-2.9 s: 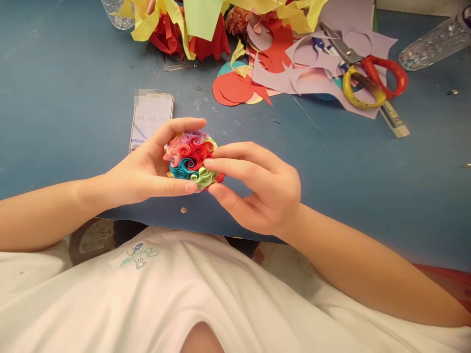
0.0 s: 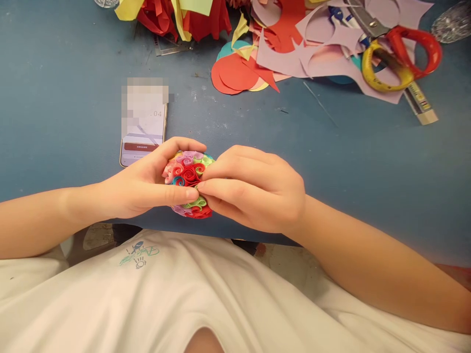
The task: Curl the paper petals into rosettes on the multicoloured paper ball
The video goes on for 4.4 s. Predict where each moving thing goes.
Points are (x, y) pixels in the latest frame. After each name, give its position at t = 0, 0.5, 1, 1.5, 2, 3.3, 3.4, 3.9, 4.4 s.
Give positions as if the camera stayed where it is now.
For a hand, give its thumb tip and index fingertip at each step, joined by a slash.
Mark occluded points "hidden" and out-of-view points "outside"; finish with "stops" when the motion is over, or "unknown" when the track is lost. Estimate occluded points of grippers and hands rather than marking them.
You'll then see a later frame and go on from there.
multicoloured paper rosette ball: (191, 182) (191, 173) (198, 184) (196, 185) (196, 190) (199, 189) (200, 189) (202, 187) (203, 187)
left hand: (204, 196)/(205, 156) (183, 206)/(201, 129) (196, 184)/(193, 181) (192, 182)/(193, 182) (197, 188)/(194, 185) (199, 208)/(195, 191) (198, 200)/(192, 189) (191, 195)/(197, 192) (190, 219)/(209, 150)
right hand: (207, 182)/(200, 199) (217, 178)/(203, 196) (212, 171)/(187, 162) (198, 174)/(182, 182) (198, 183)/(195, 193) (209, 170)/(194, 190) (207, 172)/(192, 188) (205, 180)/(197, 196) (222, 193)/(219, 213)

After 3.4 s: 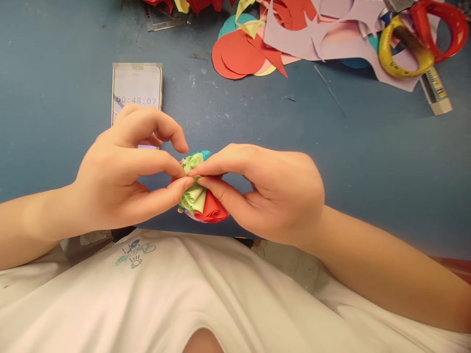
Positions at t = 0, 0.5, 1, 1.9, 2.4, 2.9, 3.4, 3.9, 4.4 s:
multicoloured paper rosette ball: (199, 187) (201, 185) (203, 186) (197, 170) (201, 156) (190, 142) (189, 134) (187, 138) (193, 134)
left hand: (197, 199)/(191, 187) (190, 193)/(196, 190) (189, 221)/(210, 144) (189, 199)/(207, 123) (197, 201)/(202, 121) (197, 198)/(191, 109) (188, 139)/(185, 99) (153, 106)/(183, 137) (174, 79)/(199, 77)
right hand: (207, 169)/(191, 187) (204, 177)/(196, 196) (225, 194)/(222, 216) (234, 195)/(218, 209) (238, 159)/(224, 185) (212, 164)/(210, 175) (207, 177)/(207, 160) (216, 180)/(200, 137) (215, 174)/(222, 143)

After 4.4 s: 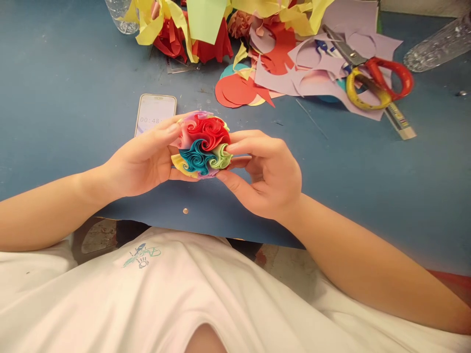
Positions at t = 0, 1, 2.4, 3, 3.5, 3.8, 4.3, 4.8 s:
multicoloured paper rosette ball: (202, 145) (192, 154) (195, 151) (197, 149) (199, 152) (201, 151) (202, 146) (198, 146)
left hand: (191, 108)/(208, 105) (188, 131)/(211, 141) (203, 186)/(203, 119) (203, 186)/(200, 119) (196, 160)/(198, 106) (195, 145)/(194, 126) (194, 181)/(203, 114) (191, 159)/(197, 114)
right hand: (218, 179)/(224, 151) (224, 185)/(226, 165) (210, 177)/(203, 157) (208, 174)/(203, 164) (210, 178)/(207, 161) (221, 172)/(207, 160) (219, 168)/(215, 160) (222, 160)/(214, 156)

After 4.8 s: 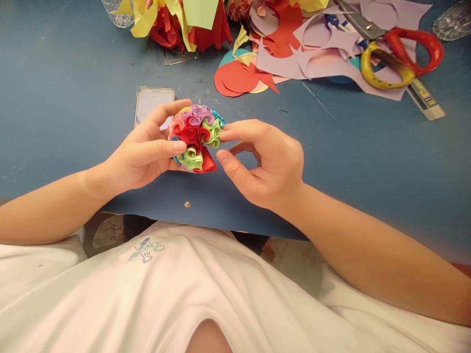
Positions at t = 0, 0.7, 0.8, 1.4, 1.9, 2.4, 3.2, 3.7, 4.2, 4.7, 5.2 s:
multicoloured paper rosette ball: (196, 138) (199, 140) (198, 143) (205, 170) (200, 165) (201, 165) (212, 160) (206, 166) (206, 169) (206, 168) (209, 170)
left hand: (188, 152)/(194, 106) (195, 170)/(202, 113) (193, 167)/(203, 118) (192, 183)/(218, 137) (193, 178)/(213, 134) (203, 185)/(216, 135) (204, 210)/(211, 152) (201, 171)/(196, 171) (221, 164)/(205, 159) (235, 133)/(231, 107) (206, 177)/(191, 172)
right hand: (221, 151)/(212, 148) (200, 168)/(215, 150) (199, 169)/(213, 155) (200, 180)/(225, 168) (218, 169)/(200, 174) (222, 161)/(216, 186) (217, 159)/(198, 164) (215, 162)/(207, 152) (214, 162)/(201, 154) (215, 158)/(204, 177) (204, 162)/(203, 165)

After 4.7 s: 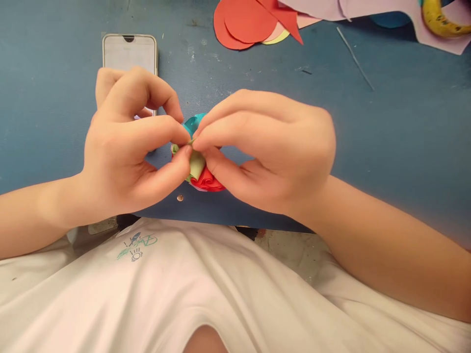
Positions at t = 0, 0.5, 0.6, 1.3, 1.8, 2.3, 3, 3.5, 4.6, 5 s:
multicoloured paper rosette ball: (199, 153) (203, 156) (205, 156) (199, 158) (203, 144) (197, 151) (196, 145) (202, 154) (199, 129) (197, 127)
left hand: (241, 99)/(234, 59) (200, 164)/(181, 158) (200, 162)/(180, 157) (204, 172)/(186, 157) (194, 145)/(202, 111) (196, 141)/(207, 102) (194, 133)/(205, 89) (207, 155)/(214, 107) (208, 171)/(210, 85) (211, 175)/(214, 80)
right hand: (211, 139)/(196, 165) (196, 145)/(195, 150) (197, 143)/(189, 156) (209, 160)/(196, 175) (228, 143)/(207, 156) (215, 157)/(197, 162) (220, 150)/(200, 163) (209, 154)/(220, 192) (222, 158)/(202, 172) (214, 155)/(195, 171)

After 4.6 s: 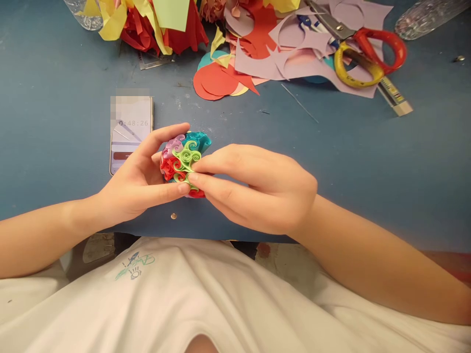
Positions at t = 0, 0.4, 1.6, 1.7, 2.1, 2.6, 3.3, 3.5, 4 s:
multicoloured paper rosette ball: (186, 163) (185, 162) (174, 160) (175, 160) (181, 158) (182, 158) (180, 156) (183, 168) (184, 170)
left hand: (195, 194)/(193, 132) (197, 197)/(195, 130) (165, 141)/(162, 136) (166, 139)/(164, 136) (187, 188)/(183, 132) (190, 198)/(189, 131) (189, 184)/(183, 129) (194, 202)/(197, 143) (195, 180)/(190, 149)
right hand: (205, 184)/(191, 194) (198, 181)/(185, 194) (186, 189)/(191, 177) (186, 185)/(191, 175) (200, 172)/(194, 177) (199, 180)/(200, 180) (198, 171)/(192, 180) (197, 179)/(197, 187) (194, 168)/(191, 173)

